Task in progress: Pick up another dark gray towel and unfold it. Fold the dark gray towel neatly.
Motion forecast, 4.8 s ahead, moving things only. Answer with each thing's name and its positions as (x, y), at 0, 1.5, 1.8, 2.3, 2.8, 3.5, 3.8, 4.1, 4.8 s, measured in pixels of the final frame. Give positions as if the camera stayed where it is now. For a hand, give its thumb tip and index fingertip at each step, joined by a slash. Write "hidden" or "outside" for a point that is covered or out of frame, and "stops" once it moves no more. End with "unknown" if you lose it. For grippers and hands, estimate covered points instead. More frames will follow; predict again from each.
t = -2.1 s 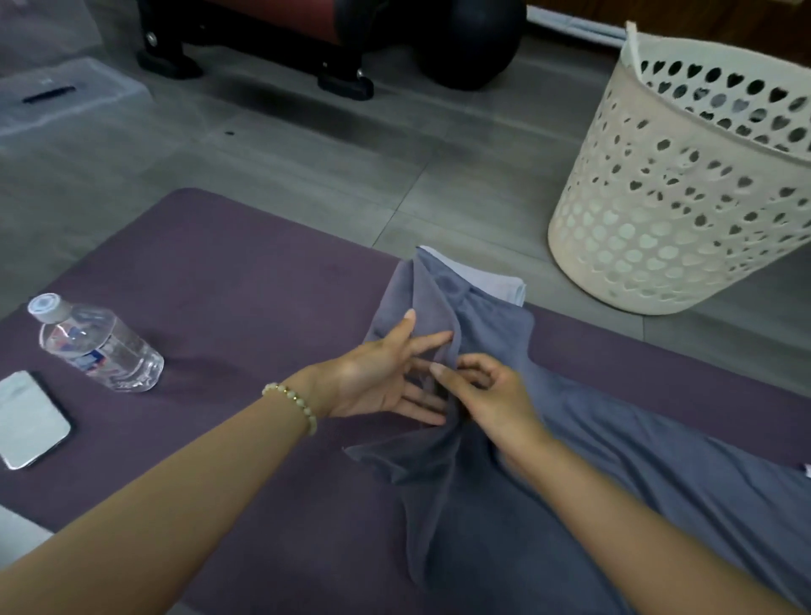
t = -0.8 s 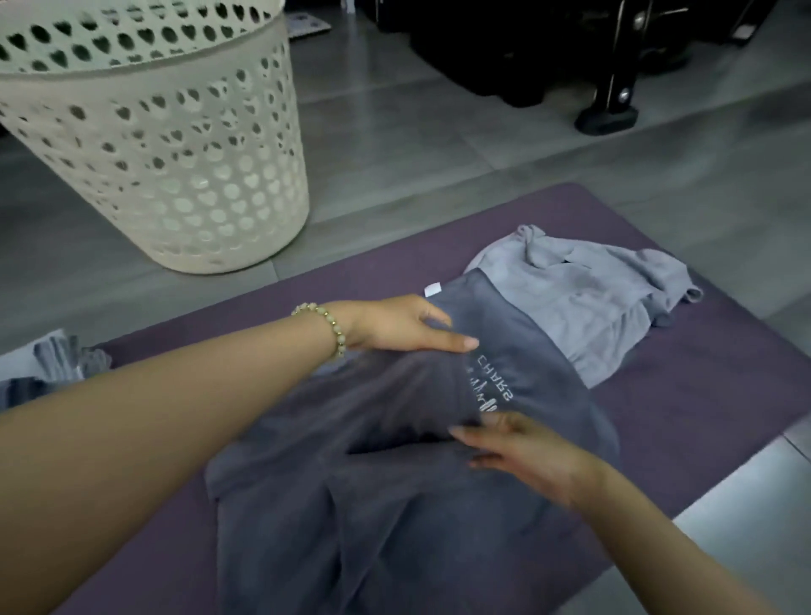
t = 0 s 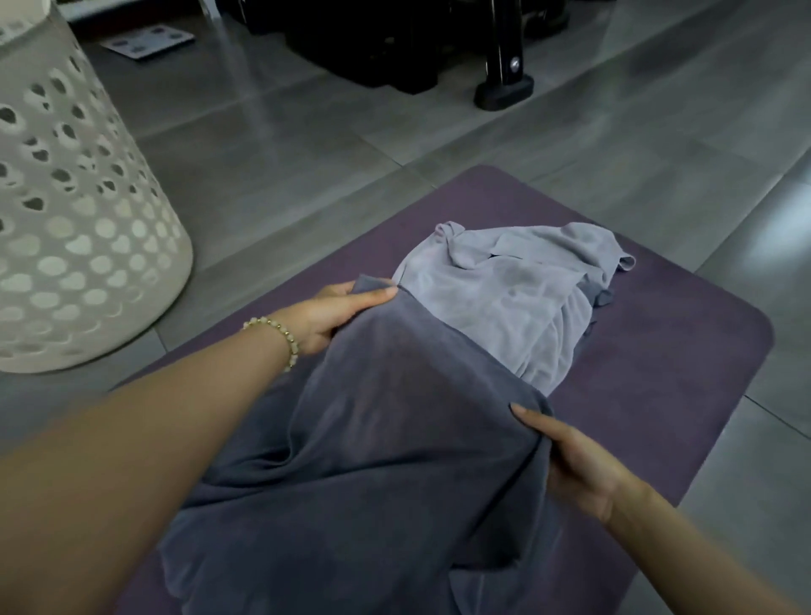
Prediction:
dark gray towel: (380, 463) (389, 484) (342, 536) hidden hidden hidden hidden hidden outside
left hand: (395, 291)/(397, 287) (358, 283)/(356, 300) (142, 283)/(164, 309) unknown
right hand: (501, 412)/(483, 415) (588, 465)/(587, 477) (559, 454)/(560, 470) unknown

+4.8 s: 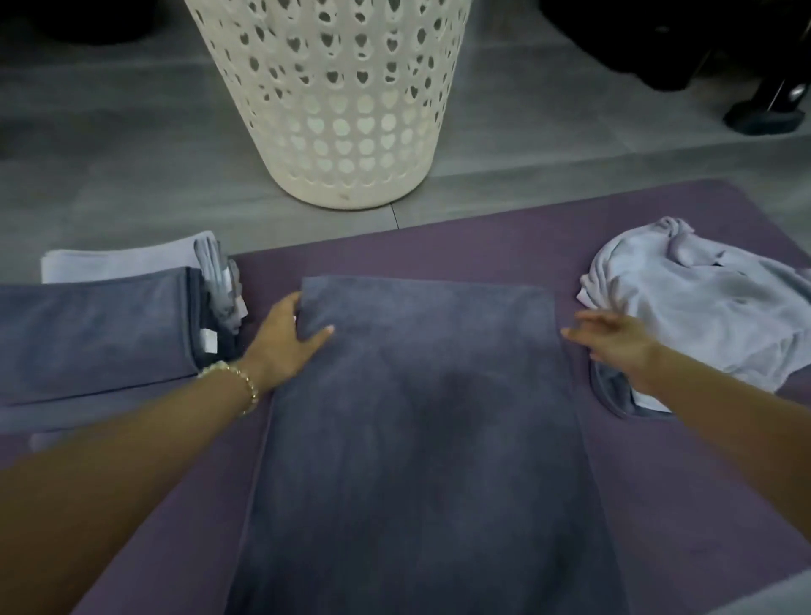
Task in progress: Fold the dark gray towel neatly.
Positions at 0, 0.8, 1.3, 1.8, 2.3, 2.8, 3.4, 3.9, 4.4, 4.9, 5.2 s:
dark gray towel: (428, 444) (437, 449) (431, 445) (429, 442) (432, 411) (432, 397) (433, 410) (433, 462) (434, 464) (435, 436) (433, 414)
left hand: (343, 325)/(314, 301) outside (227, 613)/outside (242, 613)/(224, 606) (241, 470)/(244, 480) (286, 475)/(259, 467) (264, 463)/(259, 482) (298, 534)/(297, 480) (293, 500)/(296, 485) (287, 363)/(300, 365) (298, 325)/(302, 334)
right hand: (560, 330)/(570, 315) (592, 599)/(590, 593) outside outside (609, 497)/(603, 498) (576, 494)/(585, 510) (588, 490)/(582, 500) (576, 536)/(582, 499) (589, 516)/(581, 509) (568, 382)/(556, 375) (545, 321)/(544, 328)

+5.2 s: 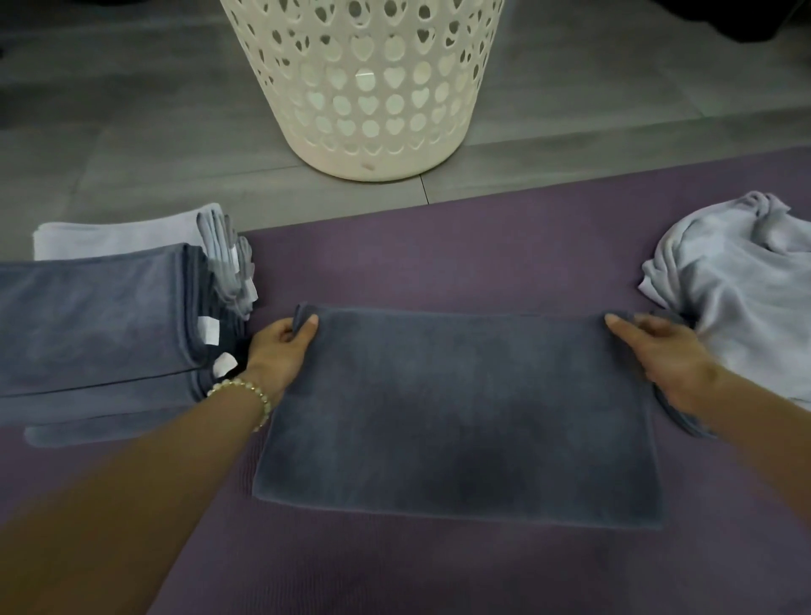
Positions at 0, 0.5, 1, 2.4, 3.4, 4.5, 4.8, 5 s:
dark gray towel: (463, 416) (461, 408) (457, 404) (469, 432) (469, 432) (510, 445) (540, 433) (555, 441)
left hand: (314, 312)/(318, 322) (315, 314)/(304, 328) (286, 433)/(280, 460) (357, 366)/(335, 326) (338, 460)/(297, 407) (350, 367)/(405, 375) (479, 396)/(474, 346) (516, 424)/(496, 365)
right hand: (603, 315)/(601, 323) (588, 335)/(603, 343) (627, 454)/(641, 488) (571, 361)/(591, 327) (621, 481)/(639, 428) (412, 398)/(410, 401) (587, 399)/(572, 392) (601, 404)/(602, 413)

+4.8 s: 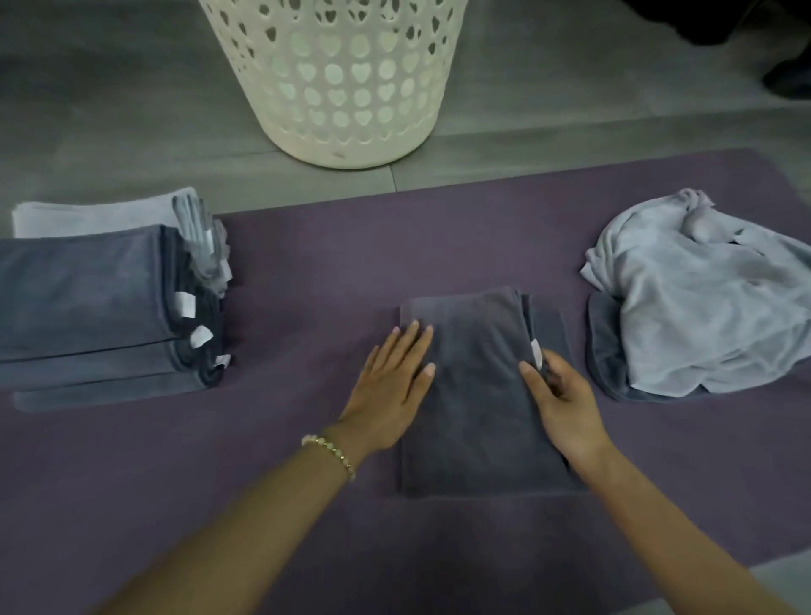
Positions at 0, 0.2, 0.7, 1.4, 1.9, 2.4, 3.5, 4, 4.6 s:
dark gray towel: (482, 396) (496, 403) (515, 400) (511, 401) (511, 401) (511, 401) (507, 400) (496, 359) (484, 382)
left hand: (430, 364)/(429, 322) (462, 388)/(448, 338) (490, 378)/(479, 330) (485, 384)/(468, 344) (483, 411)/(462, 371) (470, 344)/(454, 303) (463, 369)/(459, 377) (436, 295)/(436, 320) (411, 355)/(388, 390)
right hand: (523, 367)/(511, 361) (538, 373)/(540, 381) (562, 358)/(569, 358) (569, 401)/(588, 393) (528, 403)/(541, 364) (526, 355)/(539, 312) (534, 371)/(553, 385) (543, 304)/(534, 332) (540, 371)/(534, 388)

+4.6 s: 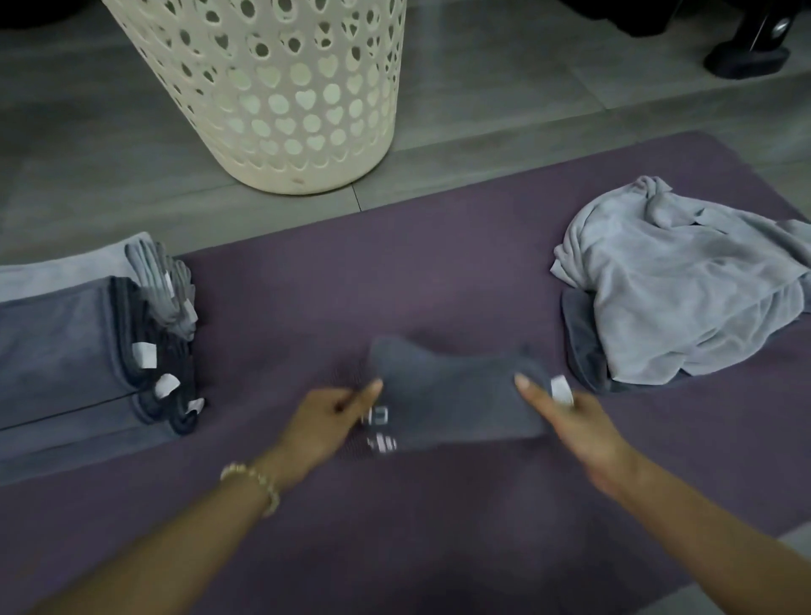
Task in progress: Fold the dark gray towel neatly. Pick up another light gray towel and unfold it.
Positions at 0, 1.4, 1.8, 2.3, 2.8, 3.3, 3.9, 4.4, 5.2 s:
dark gray towel: (459, 398) (462, 464) (461, 466) (446, 451) (444, 451) (458, 447) outside outside (25, 267)
left hand: (385, 378)/(367, 417) (397, 417)/(393, 424) (411, 419)/(406, 416) (392, 403)/(358, 375) (427, 439)/(421, 382) (403, 410)/(398, 426) outside outside outside
right hand: (514, 379)/(513, 396) (505, 425)/(512, 423) (494, 423)/(514, 433) (494, 414)/(527, 384) (457, 432)/(467, 381) (491, 436)/(497, 446) outside/(20, 247) (3, 184)/(56, 189) (77, 253)/(141, 240)

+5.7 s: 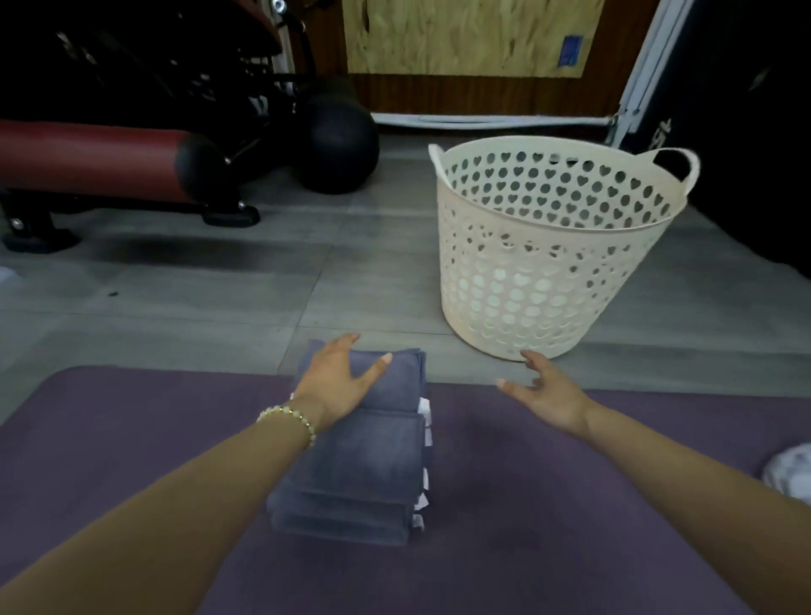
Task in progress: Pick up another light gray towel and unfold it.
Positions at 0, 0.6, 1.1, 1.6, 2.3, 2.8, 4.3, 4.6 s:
light gray towel: (792, 472) (792, 472) (792, 472) outside (608, 502) (511, 562) (506, 546) (540, 607)
left hand: (387, 356)/(357, 333) (807, 508)/(740, 451) outside outside unknown
right hand: (492, 379)/(517, 348) outside outside outside unknown

